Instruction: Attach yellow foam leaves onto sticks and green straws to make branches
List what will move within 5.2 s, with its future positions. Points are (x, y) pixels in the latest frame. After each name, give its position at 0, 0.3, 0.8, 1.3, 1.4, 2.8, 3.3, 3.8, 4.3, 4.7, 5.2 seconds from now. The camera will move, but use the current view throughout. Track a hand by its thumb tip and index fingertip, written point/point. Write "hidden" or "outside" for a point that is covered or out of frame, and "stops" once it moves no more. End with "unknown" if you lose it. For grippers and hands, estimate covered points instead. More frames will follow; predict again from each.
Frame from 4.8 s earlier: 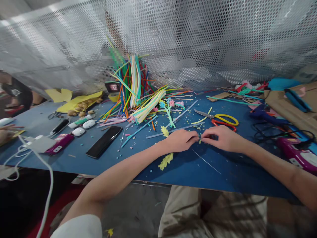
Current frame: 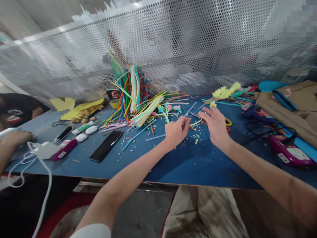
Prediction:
sprig of three yellow leaves on wire stems: (212, 103) (216, 103) (209, 102) (204, 102) (197, 105) (183, 112) (182, 112) (182, 112) (182, 112) (183, 112) (181, 113)
left hand: (190, 120)/(189, 122) (192, 123)/(190, 125) (197, 128)/(195, 127) (198, 127)/(199, 122) (191, 120)/(191, 113) (183, 115)/(183, 116) (184, 116)/(184, 115) (184, 115)/(183, 115) (182, 115)/(183, 113) (185, 116)/(185, 114) (183, 115)/(185, 116)

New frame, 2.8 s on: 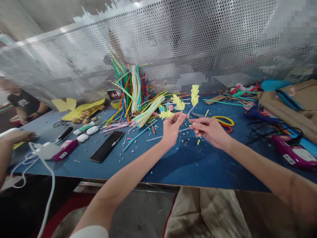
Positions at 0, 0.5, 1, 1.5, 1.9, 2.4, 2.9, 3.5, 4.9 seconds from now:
left hand: (185, 115)/(185, 116) (186, 116)/(186, 115) (186, 115)/(186, 115) (185, 115)/(185, 113) (187, 116)/(187, 114) (186, 115)/(187, 116) (187, 119)/(189, 122) (189, 118)/(189, 117) (183, 115)/(183, 113)
right hand: (193, 125)/(190, 122) (196, 122)/(194, 124) (196, 124)/(194, 125) (197, 121)/(193, 122) (194, 124)/(192, 126) (193, 124)/(192, 127) (192, 128)/(192, 132) (195, 124)/(190, 119) (189, 133)/(188, 127)

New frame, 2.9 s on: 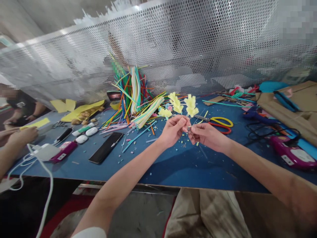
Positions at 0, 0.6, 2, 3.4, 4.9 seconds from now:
left hand: (186, 120)/(188, 123) (188, 119)/(188, 118) (182, 116)/(183, 114) (182, 116)/(183, 114) (190, 120)/(192, 119)
right hand: (192, 129)/(191, 133) (194, 126)/(190, 120) (188, 134)/(187, 128) (192, 129)/(188, 131) (193, 127)/(191, 124)

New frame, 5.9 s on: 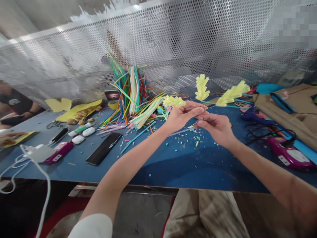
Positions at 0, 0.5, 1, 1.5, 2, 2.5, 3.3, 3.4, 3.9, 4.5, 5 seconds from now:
sprig of three yellow leaves on wire stems: (202, 105) (200, 110) (205, 108) (215, 111) (207, 111) (206, 113) (209, 113) (209, 113) (210, 112) (201, 121) (207, 115)
left hand: (203, 110)/(204, 109) (201, 113)/(204, 113) (204, 111)/(206, 115) (203, 117)/(200, 123) (197, 122)/(203, 129) (200, 129)/(204, 134) (208, 139)/(205, 138) (208, 140)/(204, 138) (202, 136)/(216, 140) (212, 155)/(213, 164) (211, 146)/(209, 145)
right hand: (198, 123)/(198, 126) (198, 129)/(198, 132) (198, 123)/(198, 126) (203, 117)/(203, 120) (206, 114)/(203, 117) (204, 116)/(198, 119) (207, 117)/(202, 122) (207, 118)/(202, 121) (209, 113)/(205, 118) (202, 124)/(201, 132) (206, 118)/(203, 123)

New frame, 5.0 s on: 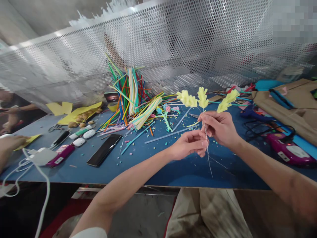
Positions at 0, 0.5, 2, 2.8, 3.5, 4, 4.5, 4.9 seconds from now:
sprig of three yellow leaves on wire stems: (204, 113) (203, 114) (202, 114) (202, 117) (199, 118) (205, 111) (206, 115) (200, 120)
left hand: (208, 144)/(206, 143) (201, 138)/(195, 139) (198, 141)/(198, 145) (201, 145)/(202, 147) (205, 153)/(207, 156) (199, 140)/(201, 146) (199, 146)/(201, 152) (205, 149)/(201, 150)
right hand: (203, 117)/(200, 122) (200, 119)/(197, 119) (201, 117)/(197, 121) (200, 121)/(196, 125) (197, 122)/(195, 128) (204, 115)/(200, 120) (206, 118)/(205, 127) (199, 124)/(199, 131)

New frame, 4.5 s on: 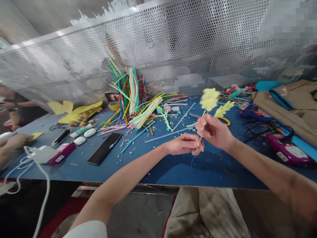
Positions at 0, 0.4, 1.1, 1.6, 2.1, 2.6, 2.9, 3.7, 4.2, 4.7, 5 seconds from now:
sprig of three yellow leaves on wire stems: (206, 114) (200, 120) (204, 115) (203, 115) (202, 115) (184, 114) (171, 112) (168, 115) (168, 119) (170, 117) (167, 113)
left hand: (199, 145)/(200, 152) (204, 148)/(200, 149) (204, 142)/(206, 141) (204, 142)/(207, 142) (205, 141)/(206, 143) (193, 126)/(195, 128) (184, 120)/(188, 121) (183, 119)/(187, 119) (187, 122)/(188, 128) (191, 130)/(198, 125) (188, 125)/(189, 117)
right hand: (206, 117)/(205, 127) (199, 123)/(199, 130) (201, 116)/(199, 122) (201, 117)/(198, 122) (200, 117)/(197, 123) (195, 125)/(189, 122) (193, 127)/(190, 127) (193, 125)/(192, 125) (195, 122)/(195, 124) (198, 117)/(199, 119) (198, 118)/(197, 120)

